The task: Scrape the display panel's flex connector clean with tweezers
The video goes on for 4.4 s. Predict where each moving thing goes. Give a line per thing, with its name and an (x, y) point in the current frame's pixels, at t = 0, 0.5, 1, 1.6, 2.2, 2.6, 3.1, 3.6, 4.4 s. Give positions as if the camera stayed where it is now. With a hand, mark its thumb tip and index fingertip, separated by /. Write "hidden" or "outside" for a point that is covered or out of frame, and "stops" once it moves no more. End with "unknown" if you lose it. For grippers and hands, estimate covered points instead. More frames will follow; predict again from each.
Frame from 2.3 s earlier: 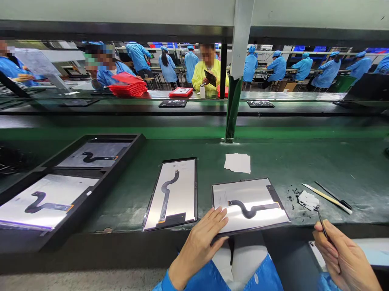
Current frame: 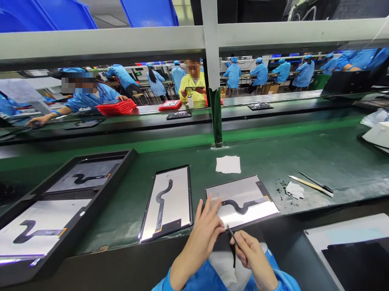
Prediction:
thin dark metal tweezers: (232, 234) (231, 234) (232, 237) (238, 241) (242, 238) (248, 235) (256, 229) (266, 225) (282, 223)
left hand: (218, 223)/(222, 231) (220, 218)/(222, 225) (224, 231)/(226, 214) (211, 236)/(220, 223) stops
right hand: (234, 231)/(232, 244) (234, 235)/(232, 244) (235, 236)/(230, 249) (239, 233)/(234, 249) (243, 231)/(240, 247) (248, 228)/(245, 245) (257, 224)/(253, 239) (265, 221)/(262, 234) (278, 215)/(276, 228)

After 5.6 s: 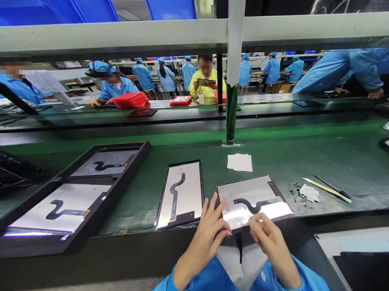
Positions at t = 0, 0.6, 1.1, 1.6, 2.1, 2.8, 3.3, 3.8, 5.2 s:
display panel with flex cable: (253, 203) (253, 203) (254, 203) (255, 206) (237, 211) (244, 204) (246, 203) (246, 204) (246, 206)
thin dark metal tweezers: (247, 225) (234, 233) (236, 235) (246, 241) (253, 244) (273, 239) (275, 242) (277, 246) (274, 245)
left hand: (225, 225)/(228, 234) (222, 227)/(227, 234) (218, 217)/(234, 212) (230, 231)/(241, 219) (230, 255)/(240, 232) (251, 243)/(263, 232) (252, 242)/(262, 233) (252, 242)/(263, 233) (250, 244)/(260, 237)
right hand: (248, 218)/(248, 228) (237, 236)/(236, 245) (238, 238)/(235, 248) (248, 242)/(248, 255) (257, 244)/(261, 255) (275, 235)/(275, 248) (275, 238)/(281, 255) (277, 241)/(287, 260) (276, 241)/(281, 260)

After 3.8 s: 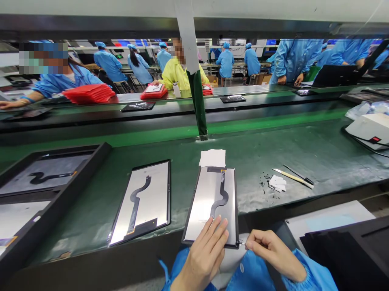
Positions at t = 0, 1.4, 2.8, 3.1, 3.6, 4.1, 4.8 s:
thin dark metal tweezers: (244, 243) (242, 242) (249, 233) (252, 232) (255, 229) (258, 226) (260, 224)
right hand: (243, 240)/(254, 255) (243, 239)/(248, 256) (251, 229)/(252, 243) (252, 229)/(254, 244) (256, 227)/(257, 241) (258, 224)/(258, 238) (262, 223)/(261, 236)

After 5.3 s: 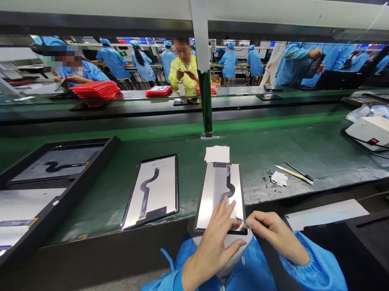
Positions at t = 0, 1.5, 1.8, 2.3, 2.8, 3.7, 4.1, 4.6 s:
thin dark metal tweezers: (243, 221) (249, 233) (249, 234) (250, 233) (251, 232) (257, 231) stops
left hand: (241, 239)/(241, 228) (239, 218)/(243, 216) (233, 235)/(242, 212) (230, 230)/(242, 213) (230, 231)/(242, 213) (237, 225)/(246, 209) stops
right hand: (245, 218)/(247, 232) (251, 230)/(252, 243) (251, 230)/(250, 243) (251, 229)/(252, 244) (253, 230)/(254, 245) (261, 229)/(258, 243) (264, 228)/(258, 244) (265, 227)/(258, 243)

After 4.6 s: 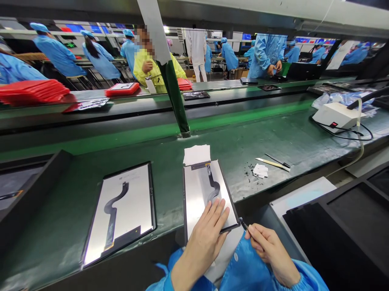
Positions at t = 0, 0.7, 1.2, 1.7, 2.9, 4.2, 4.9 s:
thin dark metal tweezers: (247, 229) (248, 229) (248, 227) (249, 227) (252, 212) (237, 162) (241, 163)
cream-handled blade tool: (274, 164) (274, 164) (274, 164) (274, 164) (274, 164) (264, 160) (252, 171)
left hand: (222, 226)/(232, 208) (223, 226)/(232, 208) (223, 226)/(232, 207) (223, 226)/(232, 207) (247, 219)/(249, 203) (242, 159)/(239, 162) (245, 161)/(241, 165)
right hand: (250, 224)/(246, 240) (250, 224)/(247, 241) (250, 221)/(246, 237) (251, 220)/(247, 236) (253, 213)/(250, 221) (266, 159)/(258, 162) (253, 170)/(244, 173)

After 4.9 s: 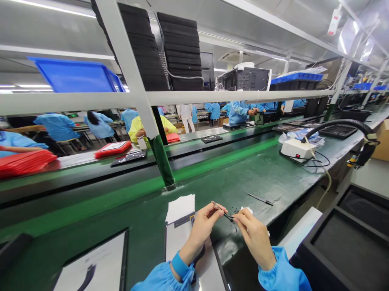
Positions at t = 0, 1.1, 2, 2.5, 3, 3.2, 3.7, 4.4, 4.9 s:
thin dark metal tweezers: (224, 212) (203, 213) outside outside outside outside outside outside outside
cream-handled blade tool: (236, 218) (250, 200) (258, 209) stops
left hand: (225, 210)/(224, 213) (205, 213)/(207, 217) outside outside stops
right hand: (237, 217)/(230, 222) (250, 198)/(246, 198) outside outside outside outside outside outside outside

